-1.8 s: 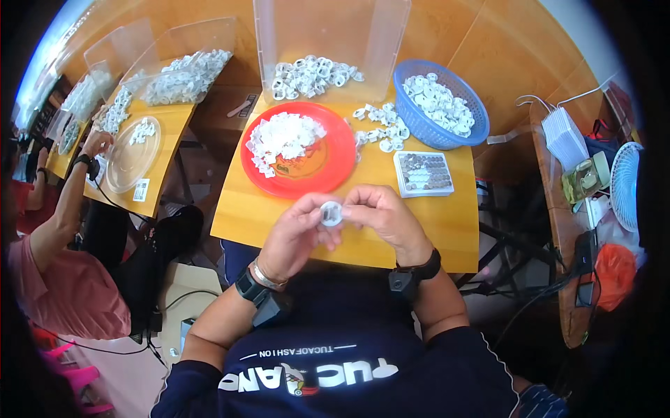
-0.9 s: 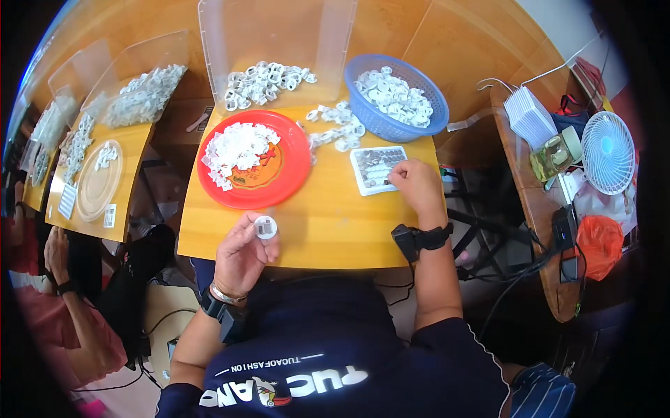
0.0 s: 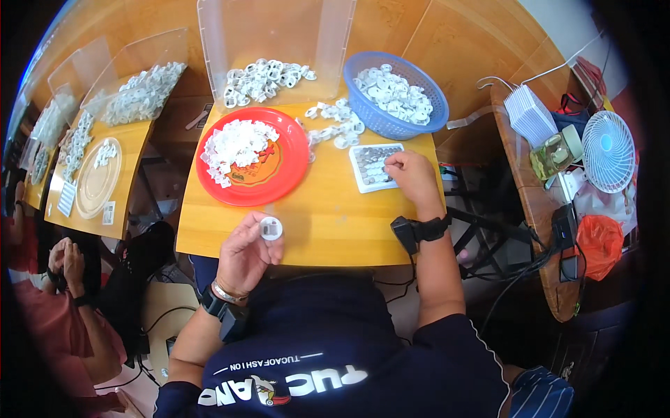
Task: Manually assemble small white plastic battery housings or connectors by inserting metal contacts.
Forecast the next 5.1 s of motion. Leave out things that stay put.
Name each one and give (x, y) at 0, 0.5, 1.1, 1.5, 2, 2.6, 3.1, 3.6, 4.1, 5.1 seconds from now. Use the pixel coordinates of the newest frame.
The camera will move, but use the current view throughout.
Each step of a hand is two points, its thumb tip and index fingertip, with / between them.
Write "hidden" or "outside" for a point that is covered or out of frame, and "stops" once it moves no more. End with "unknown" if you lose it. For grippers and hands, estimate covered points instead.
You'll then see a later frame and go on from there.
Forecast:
round white plastic battery housing: (271, 228) (275, 227) (279, 234) (275, 231) (283, 240) (287, 247) (283, 237) (272, 231) (272, 229) (277, 235)
left hand: (254, 223)/(268, 225) (255, 222)/(272, 223) (259, 228)/(281, 229) (261, 225)/(276, 225) (279, 234)/(286, 236) (278, 233)/(286, 237) (267, 228)/(281, 232) (256, 227)/(268, 228) (256, 225)/(269, 226) (264, 230)/(276, 228)
right hand: (390, 169)/(390, 163) (380, 165)/(381, 166) (295, 224)/(290, 219) (292, 227)/(296, 222) (291, 232)/(294, 230) (292, 238)/(294, 232) (297, 231)/(295, 228) (356, 186)/(356, 183) (374, 180)/(375, 177) (290, 231)/(293, 230)

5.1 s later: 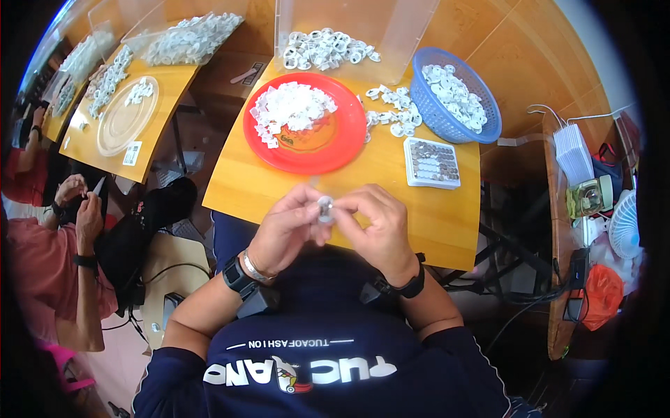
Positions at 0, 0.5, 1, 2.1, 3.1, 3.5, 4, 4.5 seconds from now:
round white plastic battery housing: (325, 209) (328, 215) (329, 219) (322, 212) (330, 192) (305, 89) (325, 93) (326, 100)
left hand: (313, 202)/(324, 202) (322, 212)/(328, 211) (322, 211)/(331, 214) (314, 196)/(326, 204) (313, 178)/(327, 185) (286, 85)/(302, 84) (307, 86)/(325, 89) (311, 90)/(327, 94)
right hand: (339, 209)/(344, 207) (339, 215)/(341, 211) (331, 214)/(339, 211) (328, 202)/(325, 201) (343, 192)/(340, 179) (339, 112)/(342, 108) (348, 117)/(348, 116) (350, 115)/(347, 103)

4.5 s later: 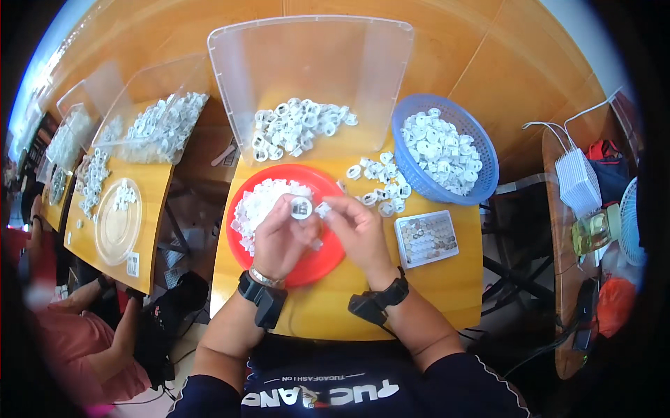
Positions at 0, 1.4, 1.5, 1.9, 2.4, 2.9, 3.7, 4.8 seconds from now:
round white plastic battery housing: (300, 208) (319, 221) stops
small white plastic battery cover: (323, 210) (328, 220) (327, 221) (321, 227) stops
left hand: (283, 201)/(300, 200) (301, 215)/(315, 218) (303, 216)/(317, 218) (303, 217)/(322, 219) (304, 219)/(320, 219) (305, 219)/(318, 219) (312, 226)/(318, 218) (312, 233)/(320, 219)
right hand: (329, 215)/(325, 201) (337, 217)/(337, 210) (337, 217)/(337, 210) (330, 224)/(332, 219) (331, 226)/(332, 223) (329, 226)/(332, 216) (326, 230)/(328, 221) (323, 230)/(325, 223)

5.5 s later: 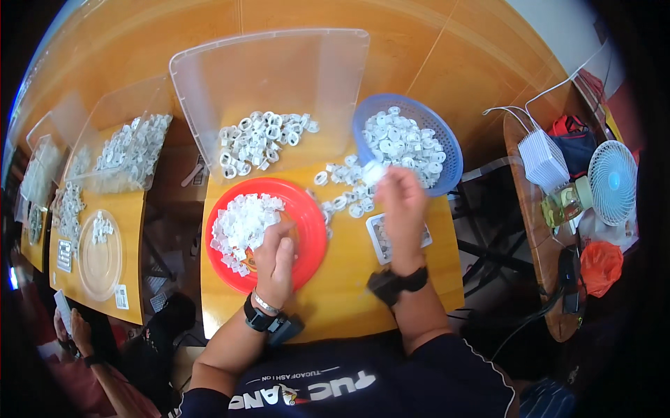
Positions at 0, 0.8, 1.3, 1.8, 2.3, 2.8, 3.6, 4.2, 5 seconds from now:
round white plastic battery housing: (321, 179) (316, 176) (289, 226) (290, 228) (292, 228) (292, 228) (306, 240) (311, 248) (298, 235)
left hand: (287, 238)/(292, 225) (284, 231)/(288, 221) (278, 224)/(296, 215) (275, 226)/(291, 220) (277, 226)/(290, 216) (277, 227)/(290, 220) (297, 234)/(309, 233) (306, 241)/(315, 240) (287, 230)/(297, 230)
right hand: (383, 181)/(381, 177) (322, 176)/(323, 169) (306, 222)/(297, 213) (332, 223)/(328, 216) (390, 233)/(388, 229) (385, 235)/(385, 236) (322, 240)/(323, 236) (324, 250)/(327, 244) (385, 235)/(385, 230)

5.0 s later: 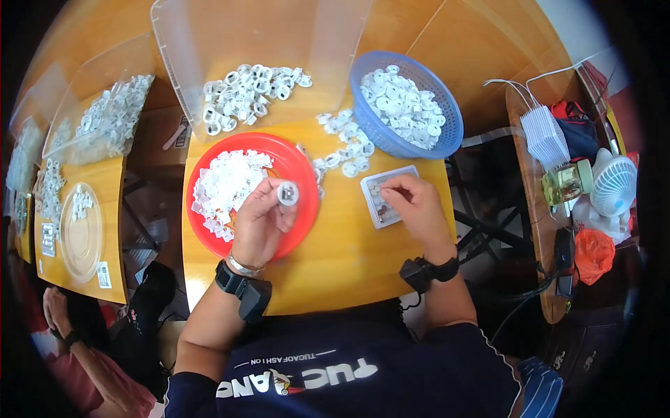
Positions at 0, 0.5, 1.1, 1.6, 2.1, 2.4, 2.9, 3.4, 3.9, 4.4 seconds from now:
round white plastic battery housing: (288, 193) (289, 194) (297, 200) (301, 201) (304, 207) (309, 211) (307, 210) (307, 207) (307, 208) (297, 200)
left hand: (276, 188)/(287, 188) (276, 189)/(287, 188) (283, 192)/(297, 193) (290, 195)/(301, 194) (296, 200)/(305, 199) (300, 203)/(310, 204) (298, 201)/(308, 203) (298, 199)/(307, 200) (298, 201)/(306, 202) (284, 191)/(299, 193)
right hand: (382, 196)/(382, 191) (382, 223)/(385, 219) (355, 200)/(353, 196) (318, 201)/(315, 194) (318, 205)/(315, 202) (321, 208)/(318, 206) (316, 211)/(316, 209) (319, 204)/(317, 201) stops

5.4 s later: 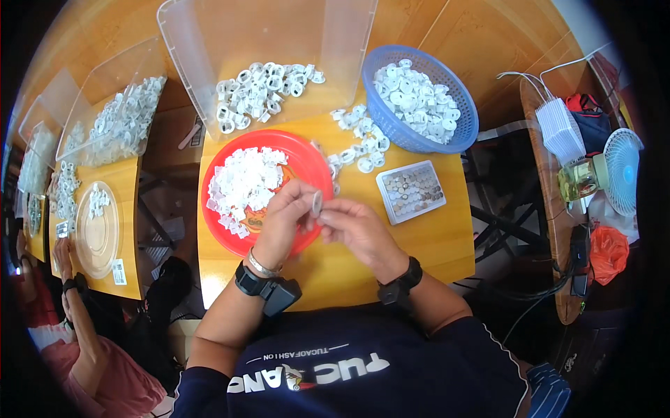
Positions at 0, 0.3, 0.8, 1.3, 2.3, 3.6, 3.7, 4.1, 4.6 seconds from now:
round white plastic battery housing: (316, 204) (307, 195) (293, 186) (297, 191) (306, 197) (318, 209) (318, 208) (313, 205) (312, 205)
small silver button cell: (319, 216) (318, 209) (307, 195) (316, 192) (322, 190) hidden hidden hidden hidden
left hand: (308, 195)/(316, 196) (295, 187)/(307, 188) (278, 181)/(290, 181) (282, 186)/(296, 186) (290, 189)/(305, 194) (309, 199)/(318, 203) (309, 198)/(319, 202) (300, 196)/(315, 199) (301, 194)/(311, 198)
right hand: (326, 211)/(316, 211) (326, 204)/(319, 203) (313, 197)/(308, 193) (323, 194)/(318, 186) (326, 195)/(324, 185) (321, 210)/(326, 203) (320, 208)/(325, 200) (321, 211)/(322, 195) (323, 205)/(325, 202)

